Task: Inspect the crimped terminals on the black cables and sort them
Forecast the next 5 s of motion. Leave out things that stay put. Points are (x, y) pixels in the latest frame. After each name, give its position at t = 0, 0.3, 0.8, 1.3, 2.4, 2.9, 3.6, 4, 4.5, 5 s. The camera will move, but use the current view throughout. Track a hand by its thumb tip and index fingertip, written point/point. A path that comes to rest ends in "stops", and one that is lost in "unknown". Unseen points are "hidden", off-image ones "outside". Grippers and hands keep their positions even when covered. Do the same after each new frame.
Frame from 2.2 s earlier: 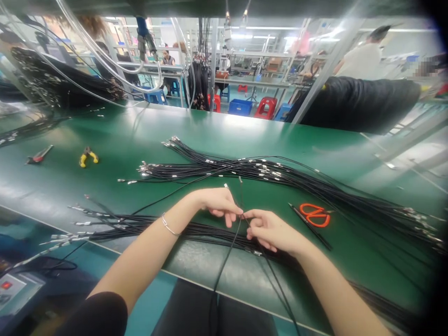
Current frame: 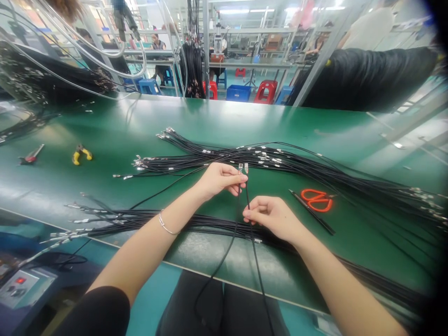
black cable with crimped terminals: (197, 310) (203, 320) (203, 321) (204, 322) (208, 320) stops
left hand: (250, 179)/(245, 181) (250, 187)/(246, 187) (251, 190)/(246, 193) (253, 191)/(253, 188) (271, 223)/(271, 221) (273, 226)/(272, 226) (275, 226)/(270, 229) stops
right hand: (242, 213)/(248, 216) (241, 214)/(246, 216) (240, 216)/(248, 217) (241, 218)/(249, 218) (268, 187)/(284, 208) (263, 192)/(277, 210) stops

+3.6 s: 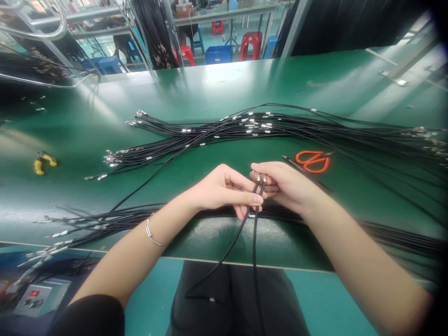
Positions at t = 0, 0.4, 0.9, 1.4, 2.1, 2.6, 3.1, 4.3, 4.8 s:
black cable with crimped terminals: (212, 300) (212, 299) (212, 300) (212, 300) (240, 310) (248, 227) (245, 243) stops
left hand: (265, 202)/(262, 206) (265, 203)/(262, 205) (264, 203)/(262, 206) (263, 203)/(261, 205) (198, 128)/(198, 132) (38, 215)/(34, 233) (148, 145)/(144, 155) (195, 132)/(210, 145) (231, 180)/(231, 190)
right hand: (249, 166)/(269, 183) (250, 166)/(269, 183) (250, 164)/(268, 182) (250, 162)/(269, 182) (265, 179)/(263, 191) unknown

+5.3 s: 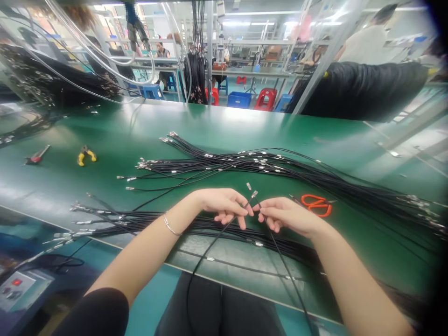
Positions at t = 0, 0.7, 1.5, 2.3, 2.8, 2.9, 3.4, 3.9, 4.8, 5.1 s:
black cable with crimped terminals: (188, 303) (201, 307) (228, 311) (222, 311) (221, 312) (221, 312) (219, 321) (210, 318) (213, 319) (214, 318)
left hand: (250, 213)/(253, 215) (255, 198)/(251, 195) (264, 206)/(249, 204) (274, 229)/(257, 224) (275, 231)/(257, 226) (276, 233)/(257, 227) (278, 231)/(260, 229) (276, 222)/(269, 223) stops
right hand: (258, 212)/(254, 214) (248, 219)/(254, 218) (248, 227)/(249, 223) (258, 199)/(268, 211) (256, 196)/(270, 214) (255, 196)/(274, 215) (254, 201)/(272, 215) (255, 199)/(272, 213) (254, 200)/(262, 214) (254, 199)/(262, 214)

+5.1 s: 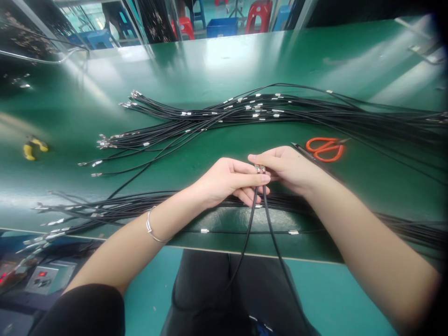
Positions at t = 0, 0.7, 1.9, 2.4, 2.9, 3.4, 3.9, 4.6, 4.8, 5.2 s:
black pen: (314, 161) (314, 161) (290, 142) (318, 126) (336, 129) (335, 133) (333, 138) (337, 135) (338, 137) (316, 144)
left hand: (276, 180)/(268, 187) (273, 181)/(270, 184) (264, 160)/(262, 159) (269, 161)/(262, 144) (270, 159)/(267, 141) (270, 160)/(270, 143) (269, 160)/(269, 142) (269, 160)/(271, 140) (268, 159)/(269, 143) (262, 153)/(260, 133)
right hand: (245, 158)/(258, 174) (247, 156)/(260, 173) (291, 144)/(293, 137) (286, 130)/(292, 100) (301, 127)/(278, 132) (298, 136)/(276, 136) (284, 143)/(269, 141) (294, 135)/(278, 135) (292, 137)/(278, 134) (275, 136)/(267, 129)

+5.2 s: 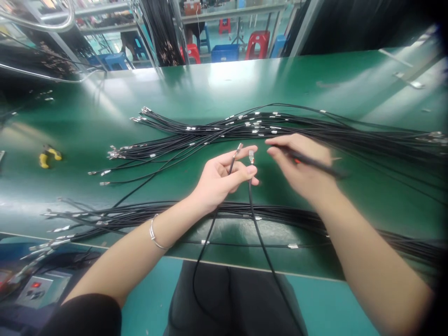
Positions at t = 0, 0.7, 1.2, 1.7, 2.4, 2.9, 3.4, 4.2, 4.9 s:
black cable with crimped terminals: (211, 322) (253, 300) (248, 277) (245, 261) stops
black cable with crimped terminals: hidden hidden hidden hidden hidden (219, 280) (220, 281) (202, 296) (201, 299)
black pen: (308, 161) (257, 174) stops
left hand: (260, 168)/(257, 149) (107, 125)/(127, 139) unknown
right hand: (271, 152)/(265, 146) (362, 154)/(342, 164) unknown

